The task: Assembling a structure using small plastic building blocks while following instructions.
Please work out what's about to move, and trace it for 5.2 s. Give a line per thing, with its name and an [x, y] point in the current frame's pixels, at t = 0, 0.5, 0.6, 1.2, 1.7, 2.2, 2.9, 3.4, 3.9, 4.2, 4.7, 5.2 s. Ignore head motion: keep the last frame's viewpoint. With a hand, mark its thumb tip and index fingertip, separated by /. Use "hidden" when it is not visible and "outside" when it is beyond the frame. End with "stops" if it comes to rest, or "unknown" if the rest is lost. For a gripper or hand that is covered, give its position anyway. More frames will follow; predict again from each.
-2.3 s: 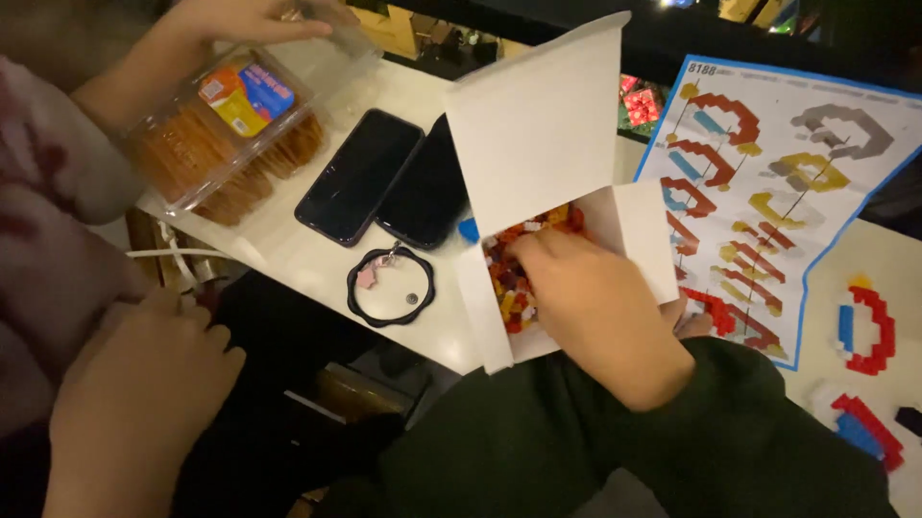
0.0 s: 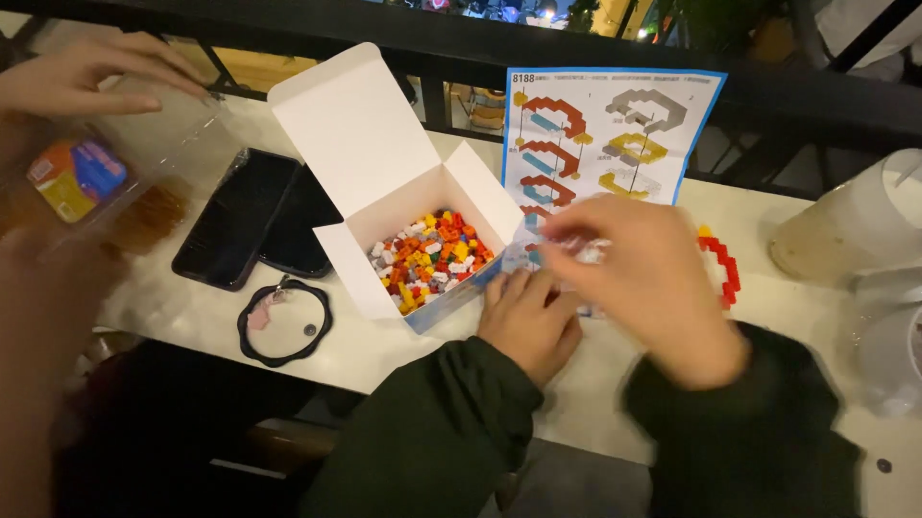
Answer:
left hand: [138, 209]/[162, 187] [561, 306]/[568, 287] [562, 305]/[568, 291] [570, 306]/[569, 294] [571, 301]/[569, 295] [568, 297]/[565, 294] [565, 294]/[562, 291] [562, 292]/[562, 288] stops
right hand: [547, 253]/[541, 241] [600, 291]/[597, 277] [600, 297]/[597, 283] [598, 296]/[592, 284] [598, 300]/[590, 287] [590, 299]/[586, 290] [589, 289]/[582, 281] stops

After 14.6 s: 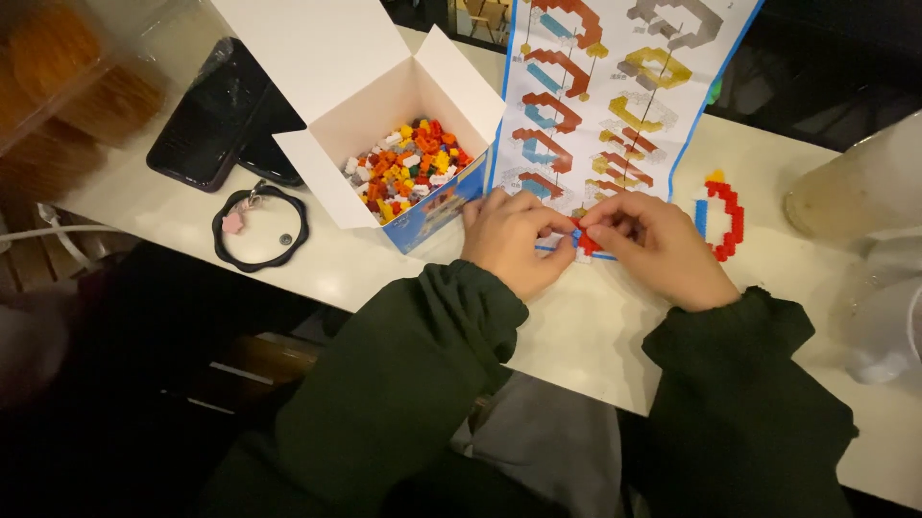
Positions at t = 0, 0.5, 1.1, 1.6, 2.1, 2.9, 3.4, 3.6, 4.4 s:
red, white and blue block assembly: [582, 236] [584, 240] [583, 245] [577, 245] [578, 238] [600, 161] [589, 173] [592, 185] [590, 186]
left hand: [567, 237]/[566, 234] [569, 234]/[564, 235] [573, 237]/[567, 235] [565, 238]/[553, 238] [563, 235]/[555, 229] [567, 238]/[571, 231] [591, 218]/[596, 201] [596, 204]/[606, 191] [587, 206]/[603, 190]
right hand: [593, 232]/[585, 225] [600, 235]/[592, 221] [586, 244]/[588, 230] [571, 283]/[589, 235] [572, 276]/[590, 231] [615, 211]/[646, 165] [609, 217]/[617, 193] [607, 216]/[604, 196] [613, 222]/[595, 201]

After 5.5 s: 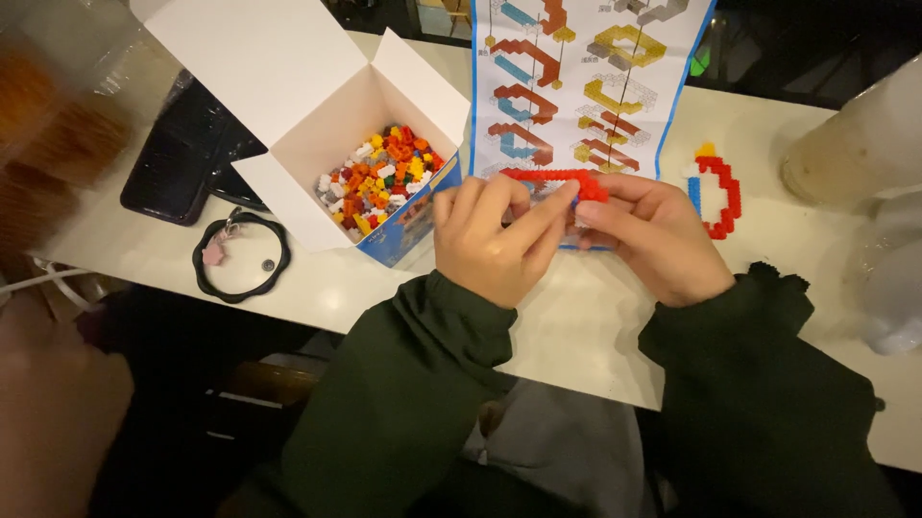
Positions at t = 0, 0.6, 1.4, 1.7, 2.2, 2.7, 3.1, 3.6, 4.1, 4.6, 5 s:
red, white and blue block assembly: [562, 181] [565, 178] [542, 189] [541, 197] stops
left hand: [557, 200]/[572, 189] [560, 216]/[536, 140] [568, 214]/[542, 168] [565, 217]/[538, 180] [555, 210]/[525, 176] [552, 212]/[524, 179] [553, 213]/[524, 179] [557, 214]/[527, 178] [556, 216]/[524, 181] [556, 217]/[523, 186] [556, 223]/[522, 189]

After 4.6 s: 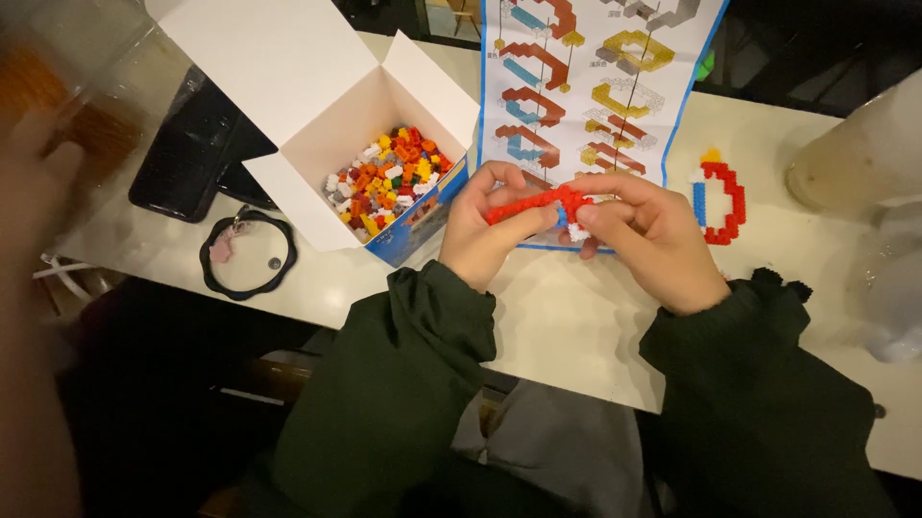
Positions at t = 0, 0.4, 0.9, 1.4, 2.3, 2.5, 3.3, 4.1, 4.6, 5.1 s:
red, white and blue block assembly: [545, 203] [546, 205] [548, 211] [552, 208] [564, 213] [562, 212] [562, 215] [559, 211] [567, 192] [560, 187]
left hand: [561, 218]/[529, 187] [561, 224]/[528, 190] [565, 227]/[533, 193] [565, 226]/[533, 188] [558, 232]/[537, 185] [552, 234]/[536, 187] [553, 234]/[538, 187] [549, 230]/[537, 182] [550, 225]/[540, 166] [555, 216]/[556, 161]
right hand: [582, 215]/[566, 185] [578, 216]/[564, 186] [569, 230]/[564, 193] [575, 225]/[567, 188] [585, 216]/[570, 173] [581, 217]/[569, 175] [579, 219]/[566, 182] [575, 218]/[561, 180] [564, 219]/[567, 191] [566, 209]/[562, 206]

